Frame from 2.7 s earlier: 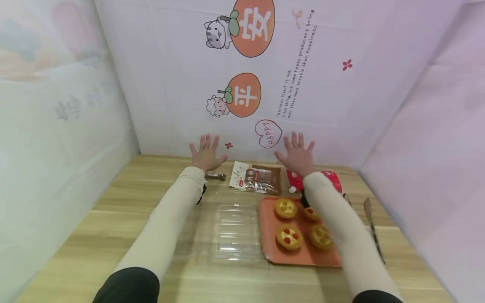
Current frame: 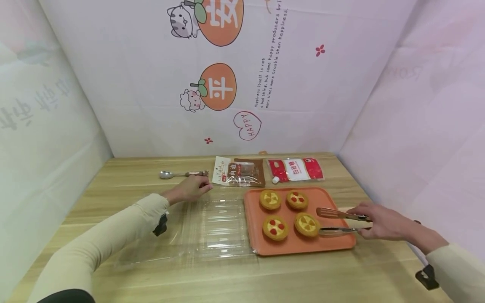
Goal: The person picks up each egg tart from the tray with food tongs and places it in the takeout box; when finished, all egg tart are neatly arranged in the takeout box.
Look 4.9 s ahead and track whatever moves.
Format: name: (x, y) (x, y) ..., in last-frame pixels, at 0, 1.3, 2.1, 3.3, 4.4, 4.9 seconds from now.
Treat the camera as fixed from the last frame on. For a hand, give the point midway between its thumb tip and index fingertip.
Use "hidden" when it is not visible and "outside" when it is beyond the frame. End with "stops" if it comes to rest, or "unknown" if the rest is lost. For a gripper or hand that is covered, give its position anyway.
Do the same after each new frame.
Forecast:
metal food tongs: (347, 222) (315, 200) (239, 223) (265, 194) (323, 201) (319, 192)
egg tart with yellow topping: (307, 225) (284, 199) (212, 237) stops
egg tart with red topping: (297, 199) (297, 199) (297, 199) hidden (296, 200) (294, 188)
right hand: (356, 223) (320, 201) (245, 223) (271, 196) (327, 203) (326, 195)

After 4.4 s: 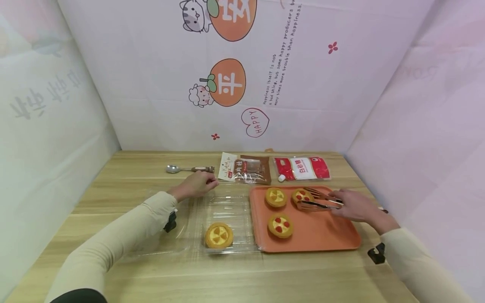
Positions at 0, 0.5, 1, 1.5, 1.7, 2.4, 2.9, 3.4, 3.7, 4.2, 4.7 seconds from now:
metal food tongs: (330, 201) (328, 192) (294, 195) (267, 203) (263, 205) (263, 206) (300, 193) (318, 215) (315, 222) (315, 223) (313, 208)
egg tart with red topping: (302, 199) (300, 187) (263, 197) (243, 212) (239, 217) stops
egg tart with red topping: (280, 226) (280, 226) (280, 226) (280, 226) (280, 226) (280, 226) (280, 226) (280, 226) (282, 225) (284, 224) (279, 206)
right hand: (334, 204) (333, 195) (298, 196) (273, 208) (267, 210) (266, 210) (301, 196) (321, 216) (319, 222) (318, 223) (314, 210)

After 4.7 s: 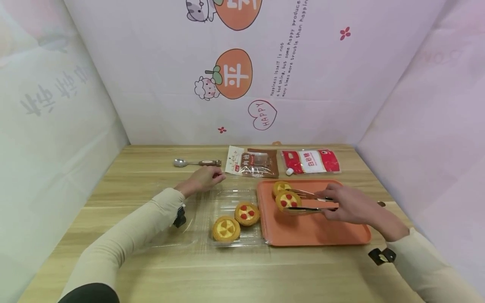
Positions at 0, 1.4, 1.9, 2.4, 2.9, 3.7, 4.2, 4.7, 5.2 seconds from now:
metal food tongs: (322, 204) (252, 194) (256, 187) (310, 179) (316, 191) (299, 170) (271, 180) (268, 181) (288, 162)
egg tart with red topping: (287, 202) (224, 202) stops
egg tart with yellow topping: (282, 189) (282, 189) (282, 189) (282, 189) (283, 191) (267, 168) (243, 188) (243, 191) (243, 192)
right hand: (323, 206) (253, 197) (261, 189) (314, 182) (322, 194) (303, 176) (273, 188) (271, 189) (297, 168)

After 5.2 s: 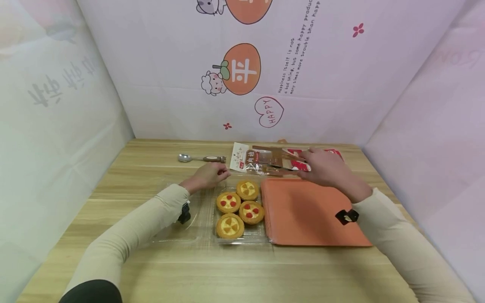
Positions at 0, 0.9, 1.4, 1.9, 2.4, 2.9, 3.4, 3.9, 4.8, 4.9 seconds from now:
metal food tongs: (296, 162) (346, 192) (372, 207) stops
left hand: (234, 176) (234, 176) (234, 176) (232, 177) (232, 176) (184, 165) (165, 188) (182, 155) (250, 197) (251, 197)

